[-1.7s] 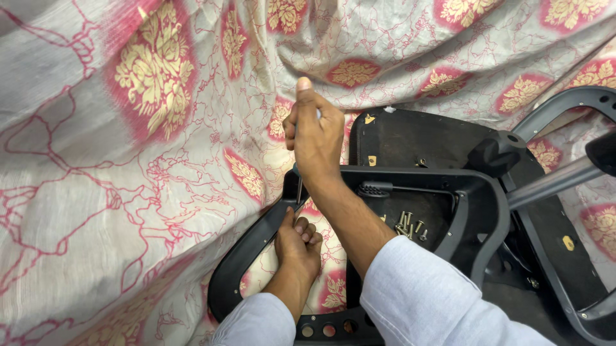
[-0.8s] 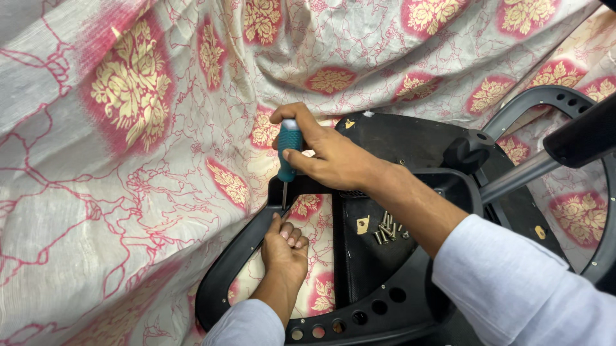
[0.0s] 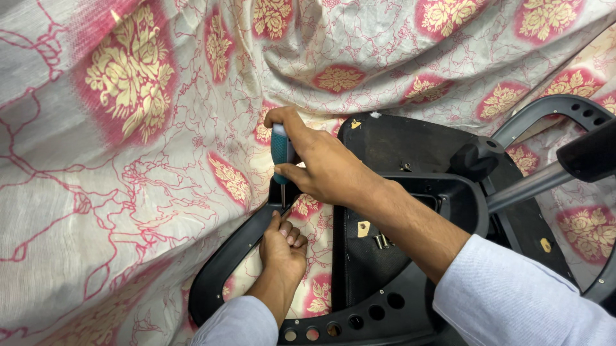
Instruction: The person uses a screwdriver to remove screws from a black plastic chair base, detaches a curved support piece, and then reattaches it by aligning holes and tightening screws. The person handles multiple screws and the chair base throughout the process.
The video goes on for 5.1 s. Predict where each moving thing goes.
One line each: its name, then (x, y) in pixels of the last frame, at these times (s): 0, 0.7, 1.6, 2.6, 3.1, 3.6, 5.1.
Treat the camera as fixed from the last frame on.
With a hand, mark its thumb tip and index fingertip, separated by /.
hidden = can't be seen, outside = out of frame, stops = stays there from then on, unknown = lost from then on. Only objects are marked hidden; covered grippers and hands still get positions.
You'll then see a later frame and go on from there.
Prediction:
teal-handled screwdriver: (280, 159) (282, 150) (279, 154) (406, 193) (522, 234) (534, 251) outside
black plastic loop armrest: (329, 258) (332, 258) (326, 257) (312, 258) (338, 265) (346, 273) outside
left hand: (275, 210)/(281, 222) (275, 210)/(289, 211) (271, 211)/(279, 223) (319, 218)/(331, 220) (497, 304)/(446, 278) (475, 345)/(443, 278) outside/(606, 315)
right hand: (279, 171)/(273, 119) (273, 158)/(279, 108) (272, 156)/(280, 114) (439, 182)/(455, 176) (573, 251)/(571, 253) (588, 281)/(574, 266) outside/(609, 302)

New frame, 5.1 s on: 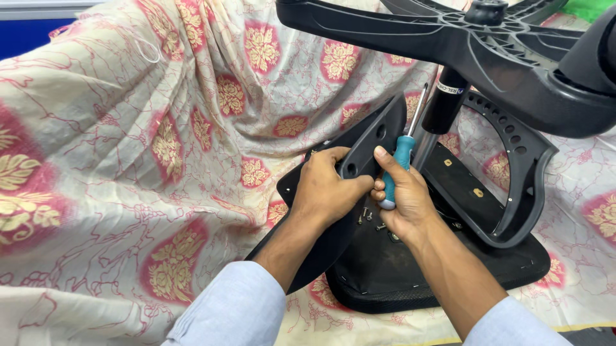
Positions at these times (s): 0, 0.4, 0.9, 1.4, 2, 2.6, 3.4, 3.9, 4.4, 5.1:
teal-handled screwdriver: (403, 152) (382, 126) (342, 105) (325, 79) (274, 172) (303, 237) (355, 229) (365, 205) (438, 168) (452, 155)
black plastic loop armrest: (337, 197) (322, 181) (296, 165) (277, 132) (242, 188) (271, 175) (284, 149) (302, 144) (321, 152) (319, 144)
left hand: (374, 181)/(359, 158) (342, 137)/(327, 127) (278, 206)/(285, 210) (261, 245)/(241, 246) (246, 189)/(257, 188) (266, 154)/(272, 135) (284, 134)/(273, 114) (302, 116)/(282, 107) (265, 102)/(296, 110) (340, 87)/(348, 94)
right hand: (380, 151)/(388, 162) (354, 130)/(360, 137) (317, 139)/(321, 140) (296, 116)/(307, 115) (267, 235)/(248, 189) (307, 239)/(287, 217) (326, 255)/(329, 220) (316, 227)/(340, 208) (393, 166)/(403, 170) (427, 142)/(429, 159)

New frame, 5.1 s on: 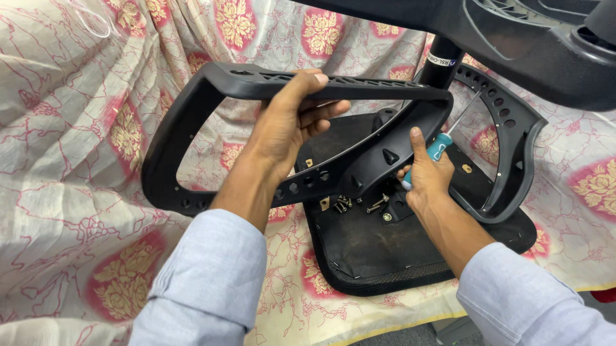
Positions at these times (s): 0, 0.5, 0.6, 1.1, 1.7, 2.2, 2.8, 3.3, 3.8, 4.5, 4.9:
teal-handled screwdriver: (441, 142) (421, 146) (422, 140) (412, 129) (348, 111) (351, 122) (331, 83) (313, 82) (319, 105) (363, 179) (395, 192)
black plastic loop armrest: (298, 139) (285, 152) (282, 149) (274, 150) (246, 152) (253, 157) (263, 156) (276, 140) (277, 162) (281, 160) (287, 157)
left hand: (317, 78)/(326, 84) (319, 94)/(308, 78) (321, 89)/(308, 72) (351, 97)/(324, 66) (308, 90)/(272, 68) (302, 96)/(273, 82) (324, 109)/(269, 95) (304, 121)/(316, 131) (296, 129)/(292, 137) (295, 126)/(295, 132) (302, 120)/(303, 127)
right hand: (414, 130)/(417, 147) (384, 139)/(394, 154) (387, 133)/(396, 148) (383, 124)/(385, 134) (320, 121)/(333, 111) (326, 131)/(330, 127) (307, 86)/(299, 93) (294, 88)/(293, 91) (303, 107)/(303, 112) (359, 187)/(359, 188) (384, 187)/(387, 199)

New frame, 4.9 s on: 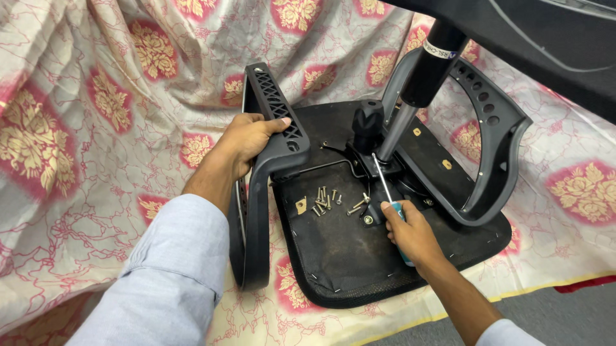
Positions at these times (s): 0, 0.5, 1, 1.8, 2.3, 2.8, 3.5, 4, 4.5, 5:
teal-handled screwdriver: (395, 210) (405, 217) (506, 224) (509, 209) (508, 207) (502, 179) (518, 136) (522, 152) (515, 186) (556, 217)
black plastic loop armrest: (265, 168) (266, 172) (271, 172) (275, 173) (282, 179) (300, 175) (298, 198) (321, 170) stops
black plastic loop armrest: (460, 139) (460, 139) (469, 185) (471, 190) (465, 206) (464, 203) (520, 165) (521, 172) (532, 184) (530, 179)
black office chair seat with wheeled base: (388, 149) (388, 149) (388, 149) (388, 149) (388, 149) (388, 149) (388, 149) (418, 159) (413, 145) (404, 139)
left hand: (284, 122)/(285, 130) (288, 127)/(286, 135) (296, 127)/(294, 137) (297, 125)/(296, 133) (310, 131)/(304, 139) (332, 149)/(314, 146) (353, 151)/(344, 146) (442, 162)/(403, 124) (439, 139)/(423, 137) (431, 127)/(414, 133)
right hand: (383, 204)/(383, 215) (402, 211)/(394, 209) (507, 165)/(516, 180) (497, 158)/(491, 168) (496, 159)/(486, 168) (494, 121)/(477, 132) (507, 145)/(493, 142) (504, 167)/(493, 159) (501, 213)/(500, 191) (469, 214)/(492, 183)

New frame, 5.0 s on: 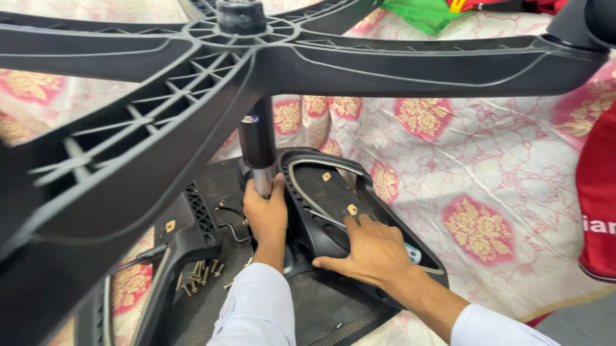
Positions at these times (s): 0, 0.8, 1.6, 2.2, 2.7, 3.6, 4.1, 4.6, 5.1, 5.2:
teal-handled screwdriver: (408, 251) (382, 208) (399, 190) (407, 175) (407, 179) (416, 160) (407, 143) (372, 133) (372, 177) (366, 176)
black plastic loop armrest: (356, 221) (363, 215) (375, 199) (374, 183) (374, 192) (379, 177) (410, 143) (369, 138) (325, 163) (323, 177)
black office chair seat with wheeled base: (265, 190) (259, 188) (246, 187) (248, 180) (249, 178) (244, 178) (240, 184) stops
left hand: (280, 176)/(269, 183) (280, 176)/(274, 183) (268, 173)/(264, 182) (270, 165)/(270, 175) (271, 165)/(274, 174) (268, 168)/(270, 177) stops
right hand: (316, 265)/(351, 221) (356, 244)/(376, 219) (381, 210)/(382, 202) (411, 185)/(387, 199) (414, 183)/(388, 206) (425, 163)/(396, 180) (415, 105)/(386, 120) (373, 94)/(353, 128) (356, 191)/(356, 190) (349, 187)/(353, 189)

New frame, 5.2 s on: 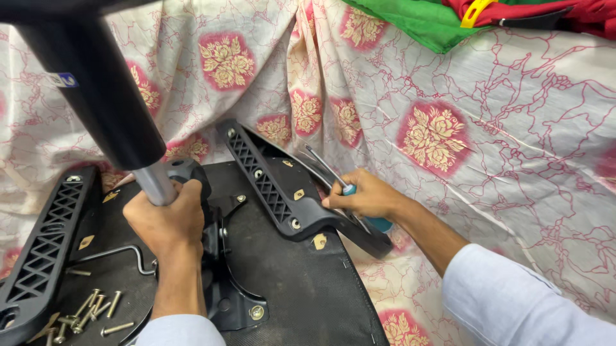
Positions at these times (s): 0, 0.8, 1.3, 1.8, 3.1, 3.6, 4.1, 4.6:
teal-handled screwdriver: (349, 190) (343, 180) (399, 190) (410, 204) (407, 215) (186, 176) (156, 165) (157, 164)
black plastic loop armrest: (40, 258) (40, 258) (40, 258) (40, 258) (40, 258) (40, 258) (40, 258) (32, 329)
black plastic loop armrest: (298, 187) (314, 189) (355, 187) (368, 201) (367, 220) (311, 178) stops
black office chair seat with wheeled base: (162, 197) (166, 200) (160, 203) (164, 201) (158, 198) (163, 210) (163, 213) (172, 228)
left hand: (190, 183)/(186, 197) (194, 186)/(189, 199) (190, 185)/(185, 195) (197, 185)/(190, 196) (189, 177)/(180, 188) (188, 180)/(183, 190) (192, 188)/(193, 203) (90, 321)/outside
right hand: (323, 206)/(333, 206) (319, 198)/(329, 191) (378, 186)/(378, 206) (387, 198)/(387, 225) (377, 220)/(374, 199) (127, 188)/(110, 133) (76, 160)/(99, 152) (65, 145)/(102, 152)

